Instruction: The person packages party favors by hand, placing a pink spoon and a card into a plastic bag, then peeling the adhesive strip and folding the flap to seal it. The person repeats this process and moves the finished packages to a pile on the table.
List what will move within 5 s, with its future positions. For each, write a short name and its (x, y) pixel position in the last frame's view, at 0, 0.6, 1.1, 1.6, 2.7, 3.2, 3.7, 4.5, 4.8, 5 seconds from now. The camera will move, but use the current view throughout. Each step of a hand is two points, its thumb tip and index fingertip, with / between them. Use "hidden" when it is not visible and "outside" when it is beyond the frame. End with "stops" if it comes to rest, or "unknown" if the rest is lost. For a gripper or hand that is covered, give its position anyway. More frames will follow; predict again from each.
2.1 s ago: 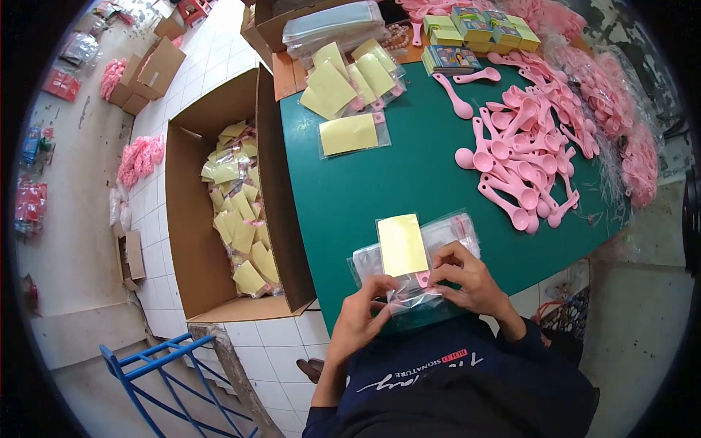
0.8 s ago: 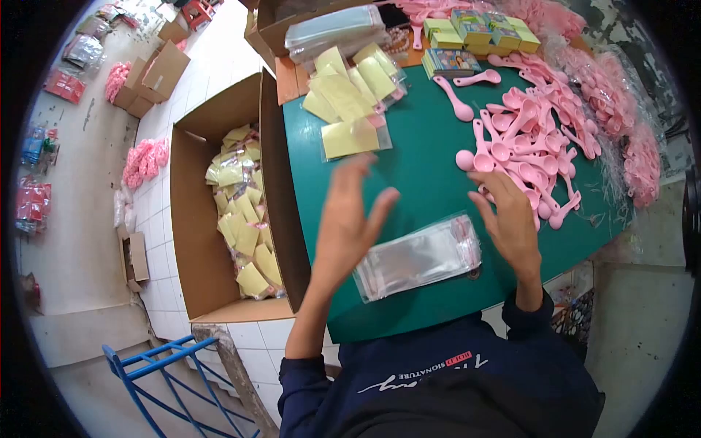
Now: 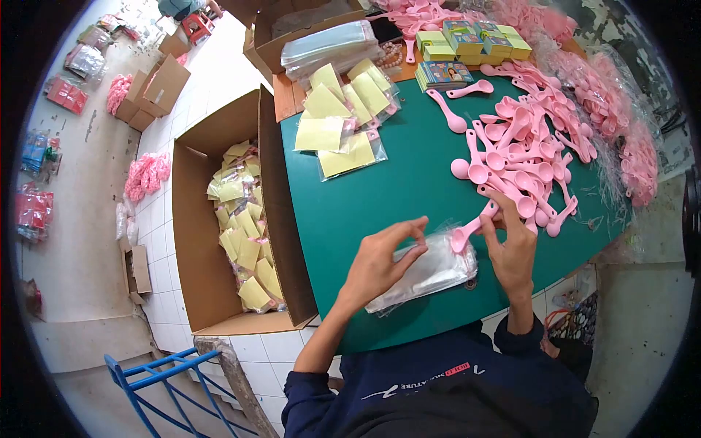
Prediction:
clear plastic bag: (422, 261) (409, 267) (405, 248) (395, 229) (392, 208) (396, 238) (419, 281) (399, 253) (401, 255) (397, 260)
pink plastic spoon: (472, 227) (448, 232) (434, 224) (441, 194) (382, 216) (384, 250) (412, 290) (416, 263) stops
picture card with yellow back: hidden hidden hidden hidden (449, 73) (429, 208) (420, 263) (397, 231) (398, 230) (396, 237)
left hand: (425, 247)/(418, 239) (410, 253)/(408, 221) (413, 233)/(413, 205) (405, 220)/(402, 191) (362, 198)/(388, 202) (391, 220)/(400, 210) (393, 287)/(380, 219) (384, 302)/(365, 268) (390, 309)/(375, 274) (396, 319)/(380, 280)
right hand: (486, 218)/(492, 197) (469, 225)/(485, 200) (454, 216)/(461, 183) (464, 186)/(474, 153) (465, 66)/(469, 64) (455, 200)/(448, 185) (448, 261)/(456, 251) (427, 322)/(412, 300) (410, 314)/(409, 303) (413, 322)/(413, 310)

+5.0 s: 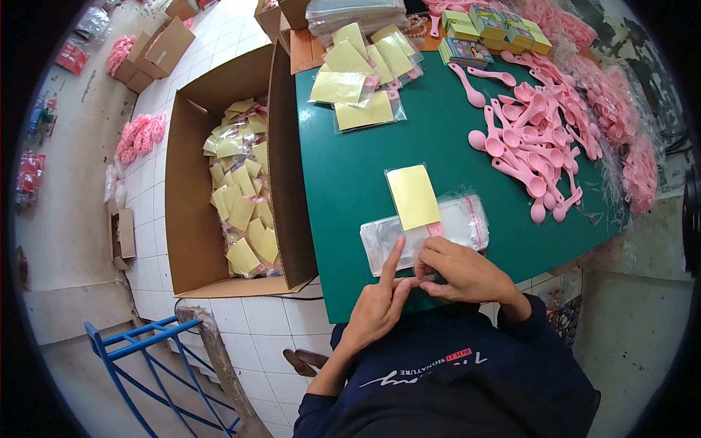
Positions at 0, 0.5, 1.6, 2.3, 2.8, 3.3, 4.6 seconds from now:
clear plastic bag: (416, 217) (417, 226) (415, 243) (415, 241) (409, 202) (382, 66) (382, 66)
pink plastic spoon: (435, 229) (434, 241) (434, 263) (436, 270) (445, 232) hidden hidden
picture card with yellow back: (413, 196) (411, 210) (413, 228) (415, 237) (406, 196) (381, 64) (381, 64)
pink plastic spoon: (492, 132) (492, 132) (492, 132) (492, 132) (492, 132) (487, 122) (465, 168)
left hand: (407, 284)/(394, 239) (408, 271)/(388, 235) (403, 287)/(401, 275) (406, 282)/(400, 278) (406, 251)/(393, 205) (441, 206)/(433, 193) (435, 197)/(434, 178)
right hand: (426, 287)/(427, 274) (424, 302)/(425, 292) (442, 280)/(445, 267) (443, 265)/(447, 261) (454, 229)/(452, 195) (484, 120)/(489, 110) (474, 150)/(484, 130)

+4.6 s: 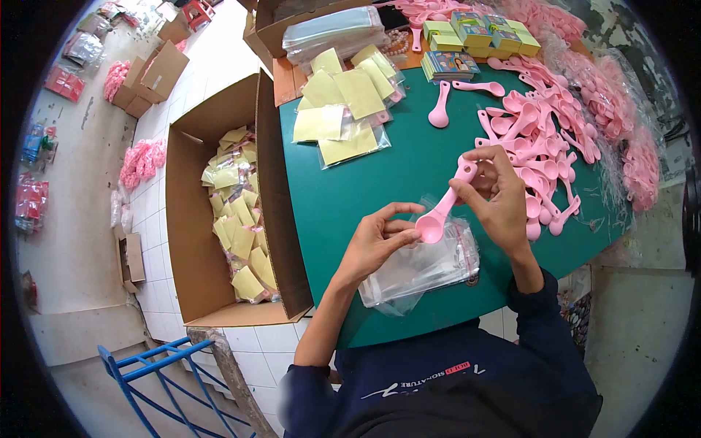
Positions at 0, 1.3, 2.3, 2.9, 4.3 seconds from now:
clear plastic bag: (413, 261) (386, 238) (421, 244) (407, 246) (407, 255)
pink plastic spoon: (446, 203) (383, 249) (408, 249) hidden (418, 267)
picture card with yellow back: (450, 61) (435, 196) (414, 238) (401, 236) (400, 234)
left hand: (419, 230)/(419, 209) (379, 216)/(395, 225) (395, 253)/(378, 203) (400, 287)/(389, 250) (391, 303)/(376, 271)
right hand: (454, 183)/(465, 160) (468, 182)/(459, 162) (449, 239)/(459, 233) (440, 290)/(426, 264) (456, 302)/(455, 288)

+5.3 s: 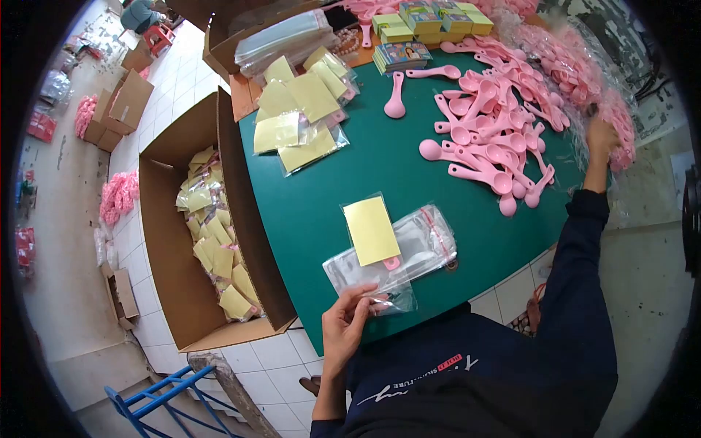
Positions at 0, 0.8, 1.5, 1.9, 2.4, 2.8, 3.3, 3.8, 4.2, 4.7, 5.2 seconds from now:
clear plastic bag: (377, 250) (392, 261) (391, 260) (387, 260) (322, 119) stops
pink plastic spoon: (391, 263) (408, 281) (410, 283) (405, 281) hidden hidden hidden hidden hidden hidden hidden
picture card with yellow back: (370, 230) (389, 249) (391, 255) (386, 256) (320, 118) stops
clear plastic bag: hidden hidden hidden hidden (397, 251) (396, 252) (398, 250) (404, 244) (393, 200) (369, 202) (364, 207)
pink plastic spoon: (482, 176) (482, 176) (482, 176) (482, 176) (460, 172) (459, 186) (459, 198) (431, 212) (389, 214) (373, 209) (364, 219)
picture card with yellow back: hidden hidden hidden hidden (399, 49) (399, 49) (399, 49) (399, 49) (399, 49) (399, 51) (394, 162)
left hand: (366, 299)/(371, 284) (377, 302)/(376, 295) (381, 296)/(371, 287) (378, 293)/(355, 261) (398, 235)/(392, 215) (393, 229)/(389, 221) (397, 232)/(387, 217) (403, 223)/(406, 205) (366, 193)/(390, 180) (337, 195)/(363, 187) (351, 182)/(366, 191)
right hand: (575, 114)/(579, 104) (418, 290)/(417, 279) (414, 273)/(419, 267) (412, 270)/(399, 245) (467, 186)/(463, 165) (464, 188)/(456, 173) (481, 178)/(488, 163) (449, 190)/(462, 170) (405, 97)/(399, 104) (408, 41)/(415, 39) (417, 140)/(419, 123)

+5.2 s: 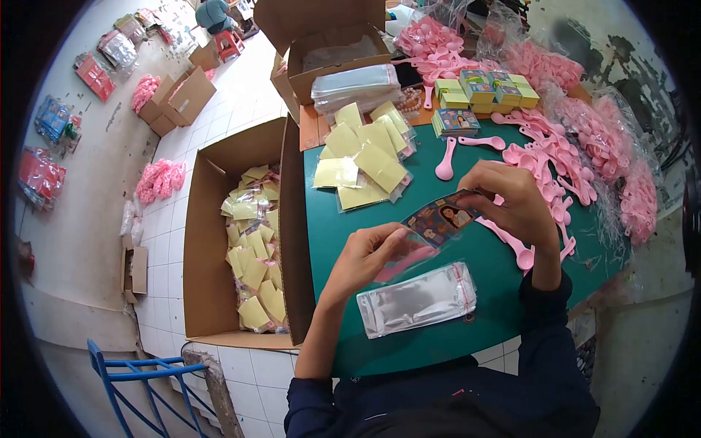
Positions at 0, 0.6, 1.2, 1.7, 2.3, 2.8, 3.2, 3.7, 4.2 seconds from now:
clear plastic bag: (407, 252) (412, 251) (418, 227) (415, 219) (410, 279) (410, 280) (406, 287) (408, 295) (411, 323)
pink plastic spoon: (405, 262) (406, 269) (413, 239) (402, 235) (417, 289) (421, 290) (422, 294) (422, 305) (430, 336)
picture card with yellow back: (440, 219) (425, 238) (415, 222) (401, 214) (402, 262) (402, 265) (402, 267) (405, 277) (409, 310)
left hand: (402, 229)/(411, 239) (401, 239)/(408, 231) (382, 237)/(361, 196) (384, 235)/(360, 195) (392, 318)/(380, 288) (398, 329)/(383, 293) (396, 318)/(397, 295) (393, 337)/(408, 327) (400, 355)/(398, 348)
right hand: (461, 204)/(465, 191) (442, 235)/(444, 219) (433, 222)/(441, 213) (423, 211)/(430, 210) (427, 331)/(418, 307) (412, 338)/(415, 327) (528, 288)/(526, 276) (428, 330)/(427, 311) (434, 346)/(437, 337)

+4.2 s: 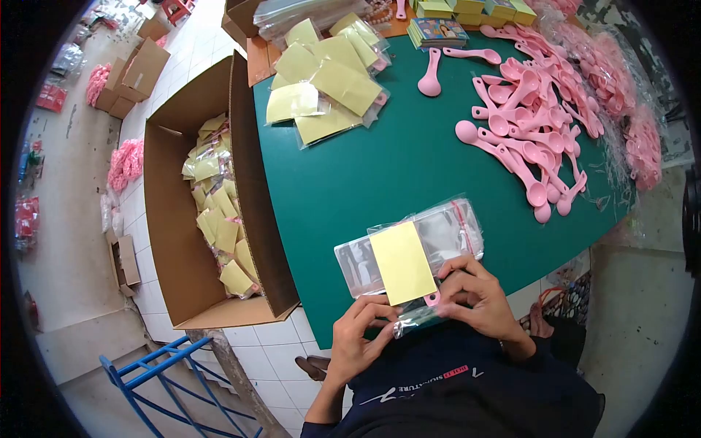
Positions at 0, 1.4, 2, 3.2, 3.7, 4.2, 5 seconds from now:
clear plastic bag: (405, 275) (323, 126) stops
picture card with yellow back: (402, 262) (319, 124) stops
clear plastic bag: hidden (428, 247) (421, 249) (411, 229) (400, 211) (408, 210) (414, 223)
pink plastic spoon: (526, 177) (509, 167) (496, 209) (402, 235) (388, 233) (396, 219) (413, 232)
picture card with yellow back: hidden (439, 28) (439, 28) (439, 28) (437, 24) (444, 181) (416, 213)
left hand: (396, 322)/(393, 315) (428, 228)/(423, 204) (422, 218)/(417, 211) (406, 217)/(430, 216) (375, 199)/(405, 196) (388, 184)/(403, 175) (412, 225)/(384, 145)
right hand: (437, 311)/(440, 299) (518, 175)/(519, 154) (509, 199)/(520, 175) (466, 162)/(455, 155) (459, 21)/(466, 19) (475, 161)/(470, 138) (434, 212)/(437, 195)

